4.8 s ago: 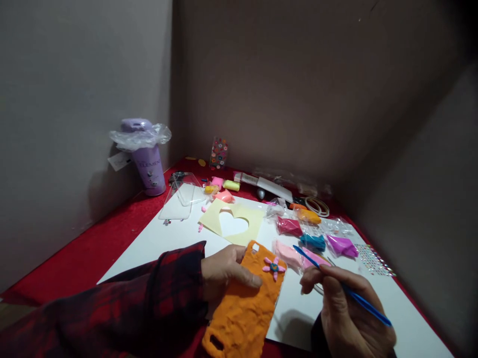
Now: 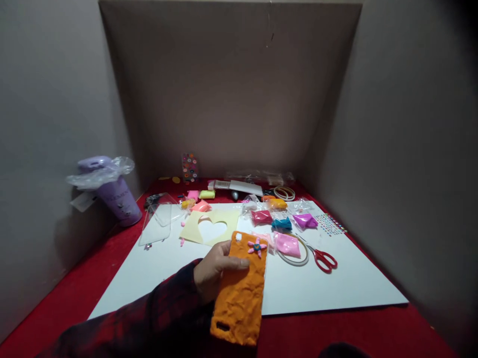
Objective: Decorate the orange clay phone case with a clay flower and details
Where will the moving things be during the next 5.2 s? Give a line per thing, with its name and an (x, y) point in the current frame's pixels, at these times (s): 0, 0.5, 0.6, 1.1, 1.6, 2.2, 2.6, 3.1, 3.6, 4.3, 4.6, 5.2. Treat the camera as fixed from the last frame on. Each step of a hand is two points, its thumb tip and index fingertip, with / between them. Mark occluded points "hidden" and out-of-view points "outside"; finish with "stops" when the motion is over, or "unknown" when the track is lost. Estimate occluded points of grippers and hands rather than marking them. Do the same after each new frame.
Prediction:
orange clay-covered phone case: (242, 287) (230, 277) (230, 276) (229, 276) (230, 274) (227, 269) (231, 267) stops
left hand: (252, 266)/(262, 250) (238, 256)/(247, 239) (236, 254)/(245, 238) (238, 256)/(245, 240) (237, 258)/(245, 240) (232, 254)/(242, 238) (233, 253)/(245, 238) stops

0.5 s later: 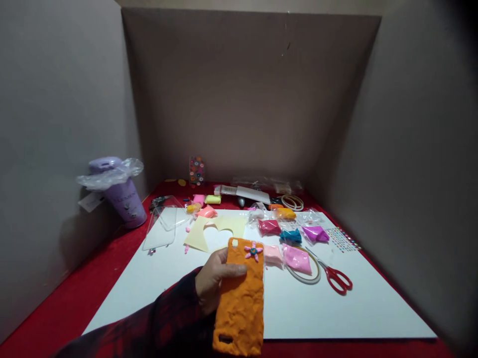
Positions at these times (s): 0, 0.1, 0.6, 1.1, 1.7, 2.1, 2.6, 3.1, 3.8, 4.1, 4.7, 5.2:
orange clay-covered phone case: (240, 294) (239, 293) (240, 294) (241, 292) (236, 285) (241, 283) stops
blue sculpting tool: hidden hidden (288, 257) (294, 251) (290, 246) stops

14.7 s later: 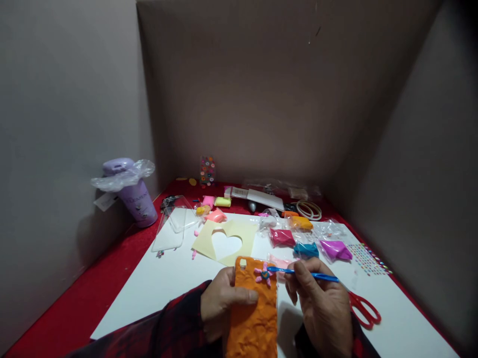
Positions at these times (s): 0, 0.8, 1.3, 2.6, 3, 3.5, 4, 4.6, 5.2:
orange clay-covered phone case: (253, 313) (252, 325) (251, 327) stops
blue sculpting tool: (303, 273) (302, 266) (299, 264) (299, 263) (295, 264) (298, 264) (294, 264) stops
left hand: (261, 300)/(276, 278) (262, 312)/(276, 286) (261, 315)/(275, 291) (262, 321)/(275, 296) stops
right hand: (296, 264)/(301, 278) (310, 257)/(299, 260) (305, 256)/(298, 258) (304, 254)/(295, 256) (297, 255)/(292, 257) (300, 258)/(295, 261) (295, 258)/(289, 261) stops

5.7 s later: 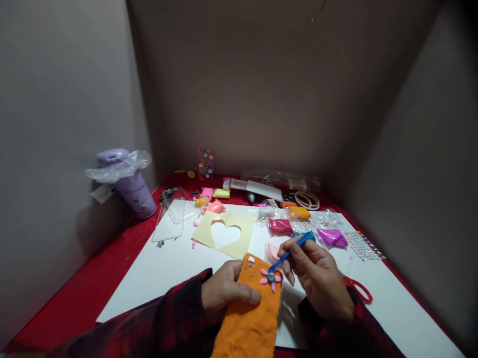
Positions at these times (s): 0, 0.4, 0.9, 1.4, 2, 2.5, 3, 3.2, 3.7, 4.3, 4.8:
blue sculpting tool: (290, 252) (290, 252) (290, 252) (297, 252) (301, 267) (301, 271) (301, 273) (306, 271) (299, 269) stops
right hand: (292, 245)/(286, 248) (290, 245)/(285, 249) (290, 245)/(284, 250) (299, 250)/(294, 251) (298, 271)/(295, 267) (296, 273)/(293, 271) (295, 275)/(292, 271) (299, 272)/(295, 268) (296, 271)/(290, 268) (299, 269)/(292, 267) (295, 269)/(292, 267)

